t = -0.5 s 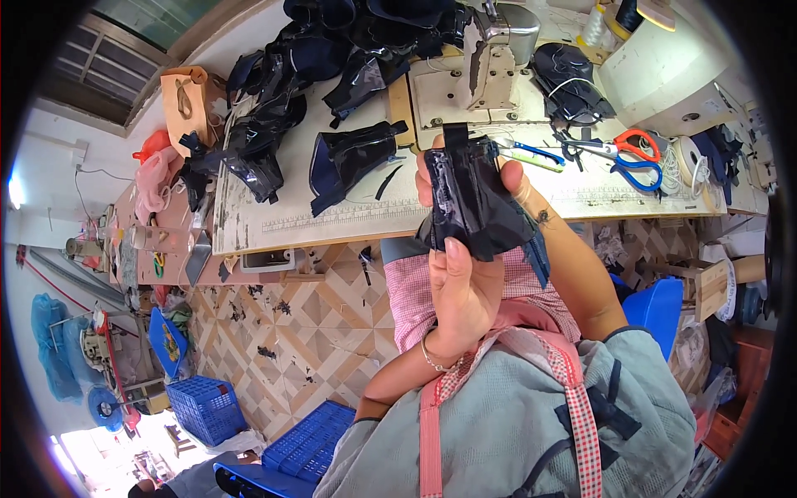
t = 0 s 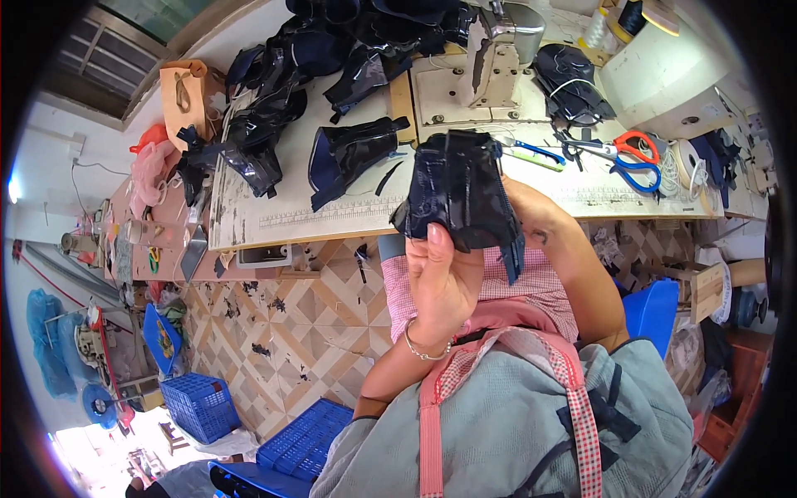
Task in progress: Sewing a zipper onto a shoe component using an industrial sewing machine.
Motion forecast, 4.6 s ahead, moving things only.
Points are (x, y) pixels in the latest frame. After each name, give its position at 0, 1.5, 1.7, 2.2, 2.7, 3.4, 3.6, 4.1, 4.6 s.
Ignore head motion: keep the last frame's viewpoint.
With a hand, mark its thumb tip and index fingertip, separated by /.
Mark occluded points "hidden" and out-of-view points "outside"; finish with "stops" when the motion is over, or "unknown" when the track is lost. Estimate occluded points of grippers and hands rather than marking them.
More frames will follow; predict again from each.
glossy black and navy shoe upper: (458, 193) (454, 144) (454, 143) (430, 96) (438, 102) stops
left hand: (421, 232)/(435, 189) (444, 208)/(458, 171) (442, 207)/(459, 170) (419, 222)/(419, 178) (361, 225)/(402, 182) (454, 253)/(429, 168) (445, 198)/(404, 143) (447, 194)/(425, 158) (485, 336)/(463, 322)
right hand: (488, 150)/(449, 182) (457, 129)/(458, 121) (456, 130)/(457, 121) (450, 120)/(459, 102) (451, 156)/(474, 102) (499, 288)/(440, 253) (514, 250)/(486, 227) (515, 232)/(506, 202) (584, 313)/(551, 306)

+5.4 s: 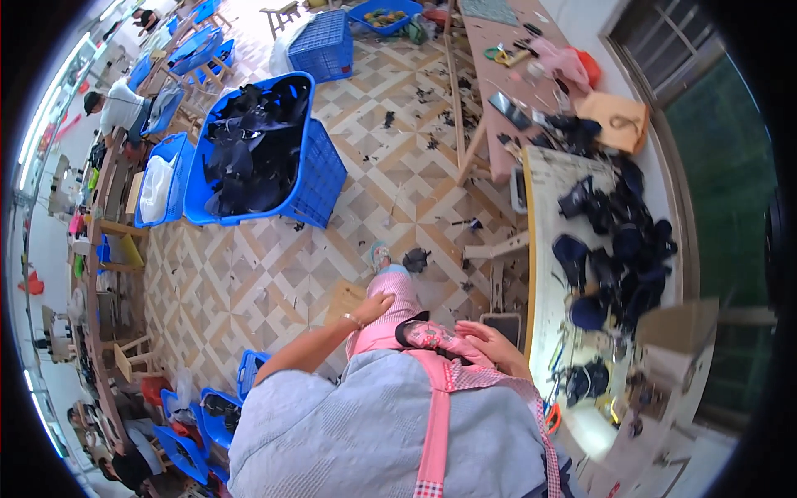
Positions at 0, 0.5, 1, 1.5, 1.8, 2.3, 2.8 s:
left hand: (391, 299)/(392, 296) (343, 247)/(344, 247) (345, 153)/(345, 156) unknown
right hand: (467, 336)/(457, 327) (366, 217)/(362, 213) (378, 107)/(376, 110) (417, 79)/(419, 81) (426, 78)/(429, 80) (490, 47)/(496, 44) (528, 41)/(530, 34)

